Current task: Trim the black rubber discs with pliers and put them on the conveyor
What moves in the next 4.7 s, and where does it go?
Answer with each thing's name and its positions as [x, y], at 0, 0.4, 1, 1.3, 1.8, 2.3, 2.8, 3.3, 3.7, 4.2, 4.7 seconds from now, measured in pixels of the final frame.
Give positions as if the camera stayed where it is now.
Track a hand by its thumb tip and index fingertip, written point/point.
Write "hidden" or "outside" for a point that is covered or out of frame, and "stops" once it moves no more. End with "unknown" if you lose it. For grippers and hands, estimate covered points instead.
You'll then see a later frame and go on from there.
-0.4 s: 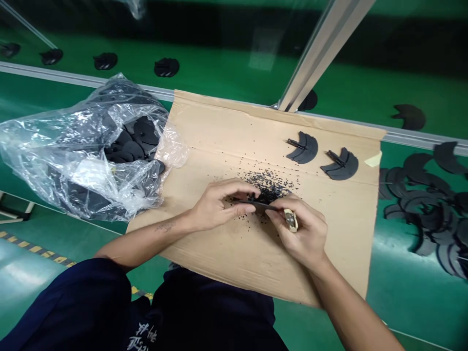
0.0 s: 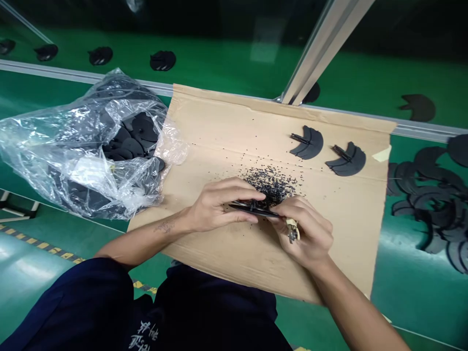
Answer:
cutting pliers with pale yellow handles: [292, 230] [289, 233] [289, 232] [288, 232] [303, 213] [275, 212] [275, 215] [277, 207] [283, 204] [285, 214] [291, 203]
left hand: [259, 218]/[267, 198] [257, 214]/[266, 203] [258, 217]/[263, 204] [258, 218]/[262, 206] [255, 210]/[264, 193] [254, 217]/[267, 205] [254, 220]/[270, 212] [258, 217]/[271, 207] [256, 206]/[260, 194] [255, 208]/[258, 197] [245, 196]/[260, 189]
right hand: [268, 215]/[268, 215] [269, 217]/[267, 216] [268, 218]/[266, 216] [266, 217]/[267, 218] [276, 205]/[277, 198] [273, 205]/[269, 203] [272, 205]/[271, 204] [286, 198]/[281, 203] [274, 204]/[281, 186] [272, 210]/[272, 200] [281, 201]/[284, 178]

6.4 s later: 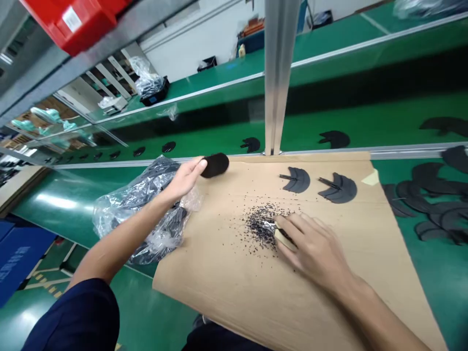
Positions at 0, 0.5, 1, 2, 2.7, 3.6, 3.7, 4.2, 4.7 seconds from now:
cutting pliers with pale yellow handles: [278, 233] [281, 231] [299, 224] [295, 230] [298, 233] [295, 232] [294, 233] [288, 242] [283, 247]
black layered rubber disc: [214, 166] [220, 147] [207, 146] [207, 146] [207, 149] [193, 162] stops
black crescent rubber piece with stem: [252, 144] [252, 144] [255, 151] [276, 226] [279, 226] [276, 234] [276, 234] [266, 237] [259, 239]
black round rubber disc: hidden hidden hidden [169, 171] hidden [258, 227] [258, 228] [253, 237] [245, 235]
left hand: [208, 158]/[216, 162] [223, 145]/[229, 145] [241, 154]/[246, 153] [169, 165]/[170, 168] [213, 146]/[209, 139] [267, 224]/[267, 211] [264, 225]/[265, 216] [264, 242]/[264, 230] [257, 241]/[258, 226]
right hand: [279, 229]/[275, 220] [285, 230]/[277, 220] [288, 219]/[288, 204] [275, 224]/[279, 222] [283, 226]/[285, 228] [273, 231]/[272, 222] [269, 233]/[272, 229] [266, 238]/[271, 234] [265, 241]/[264, 238]

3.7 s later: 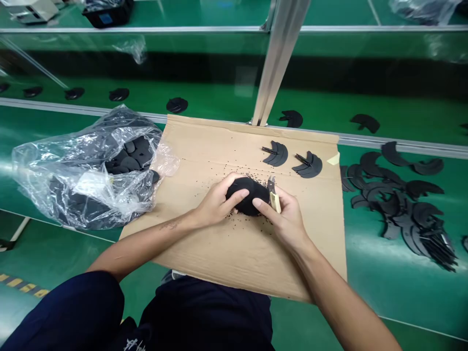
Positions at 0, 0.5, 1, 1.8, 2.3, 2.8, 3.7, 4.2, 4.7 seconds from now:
cutting pliers with pale yellow handles: [273, 197] [267, 205] [262, 209] [259, 210] [263, 206] [254, 205] [257, 203] [263, 204] [268, 203]
black crescent rubber piece with stem: [256, 198] [246, 201] [239, 202] [239, 203] [237, 200] [237, 204] [235, 203] [240, 200] [239, 204]
black round rubber disc: [240, 192] [234, 199] [226, 197] [225, 199] [224, 197] [228, 202] [225, 202] [229, 198] [231, 202]
left hand: [247, 190]/[248, 182] [245, 205]/[245, 195] [238, 203]/[242, 190] [237, 204]/[240, 195] [238, 204]/[241, 191] [236, 206]/[244, 196] [236, 207]/[243, 197] [236, 203]/[236, 193] [228, 198]/[242, 194]
right hand: [252, 196]/[253, 194] [247, 201]/[252, 198] [245, 205]/[245, 201] [245, 206]/[244, 203] [248, 202]/[248, 195] [250, 203]/[245, 193] [259, 197]/[253, 197] [247, 202]/[249, 197] [257, 201]/[254, 196]

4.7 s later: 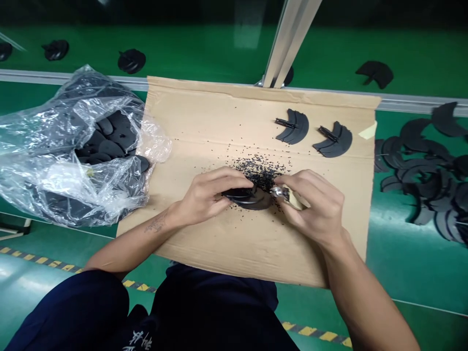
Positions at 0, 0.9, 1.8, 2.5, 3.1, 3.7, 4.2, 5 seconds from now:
cutting pliers with pale yellow handles: [287, 196] [270, 204] [270, 194] [274, 192] [277, 189] [291, 216] [303, 189] [310, 185]
black crescent rubber piece with stem: [251, 198] [251, 209] [253, 207] [220, 79] [183, 40] stops
black round rubber disc: [241, 196] [242, 207] [242, 207] [210, 78] [182, 41] stops
black crescent rubber piece with stem: [287, 76] [287, 76] [287, 76] [287, 76] [261, 69] [261, 190] [259, 187] [268, 186]
black round rubber disc: hidden hidden hidden hidden hidden hidden [131, 137] [217, 172]
left hand: [236, 190]/[255, 186] [247, 204]/[259, 199] [245, 206]/[259, 195] [214, 90]/[217, 83] [265, 62]/[260, 59] [243, 192]/[248, 191] [126, 129]/[136, 136] [218, 163]/[226, 163]
right hand: [273, 192]/[269, 187] [270, 191]/[264, 185] [284, 185]/[268, 178] [285, 184]/[274, 178] [284, 185]/[275, 177] [272, 201]/[272, 200] [272, 184]/[280, 186] [278, 182]/[289, 183]

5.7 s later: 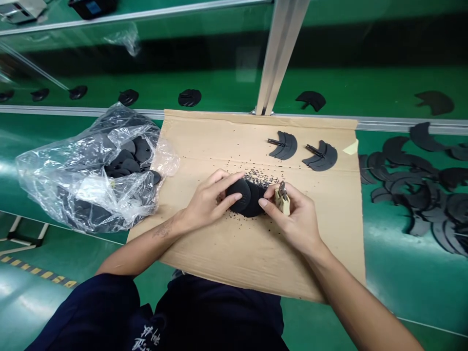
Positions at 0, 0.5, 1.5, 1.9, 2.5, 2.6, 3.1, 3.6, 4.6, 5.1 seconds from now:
cutting pliers with pale yellow handles: [283, 200] [287, 199] [281, 206] [268, 212] [272, 218] [272, 218] [271, 218] [273, 214] [269, 219] [261, 203]
black crescent rubber piece with stem: [255, 199] [256, 197] [249, 199] [246, 204] [243, 209] [243, 209] [244, 210] [241, 209] [236, 213] [239, 200]
black round rubber disc: [238, 195] [234, 195] [235, 195] [238, 203] [235, 208] [234, 208] [236, 209] [231, 208] [228, 215] [230, 201]
left hand: [241, 194]/[249, 171] [236, 194]/[240, 169] [240, 194]/[244, 185] [246, 211]/[253, 195] [241, 212]/[249, 198] [240, 213]/[247, 200] [240, 213]/[249, 200] [245, 215]/[250, 197] [236, 213]/[247, 212] [240, 205]/[249, 194]
right hand: [259, 195]/[268, 198] [264, 194]/[270, 198] [258, 199]/[264, 197] [255, 207]/[251, 207] [253, 212]/[251, 211] [253, 212]/[251, 211] [252, 213]/[250, 212] [250, 211]/[252, 208] [249, 214]/[250, 213] [257, 204]/[252, 191]

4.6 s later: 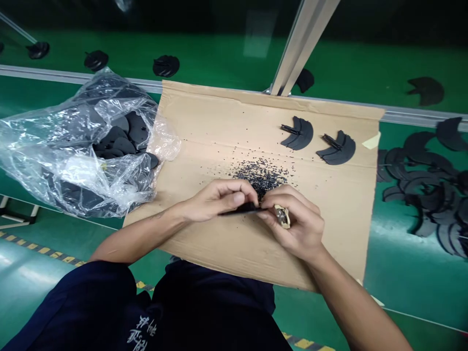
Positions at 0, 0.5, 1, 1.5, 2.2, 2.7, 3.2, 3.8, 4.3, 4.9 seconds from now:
cutting pliers with pale yellow handles: [282, 216] [271, 197] [271, 201] [271, 200] [269, 197] [269, 189] [270, 189] [287, 193] [276, 220] [277, 196]
black crescent rubber piece with stem: [247, 209] [249, 194] [249, 199] [251, 198] [251, 199] [249, 196] [249, 196] [244, 182] [250, 183] [251, 197]
black round rubber disc: [236, 210] [237, 193] [241, 198] [241, 197] [242, 197] [238, 194] [238, 193] [234, 181] [240, 183] [242, 195]
left hand: [249, 209]/[257, 207] [249, 198]/[260, 187] [245, 198]/[262, 192] [247, 200]/[260, 192] [253, 203]/[263, 194] [253, 201]/[261, 189] [254, 200]/[262, 189] [246, 183]/[242, 169] [234, 178]/[253, 171] [235, 187]/[256, 184]
right hand: [259, 209]/[261, 208] [266, 198]/[262, 184] [269, 195]/[264, 187] [271, 195]/[265, 188] [274, 193]/[266, 177] [276, 188]/[266, 172] [272, 195]/[261, 174] [275, 197]/[273, 172] [263, 223]/[259, 195] [276, 196]/[277, 177]

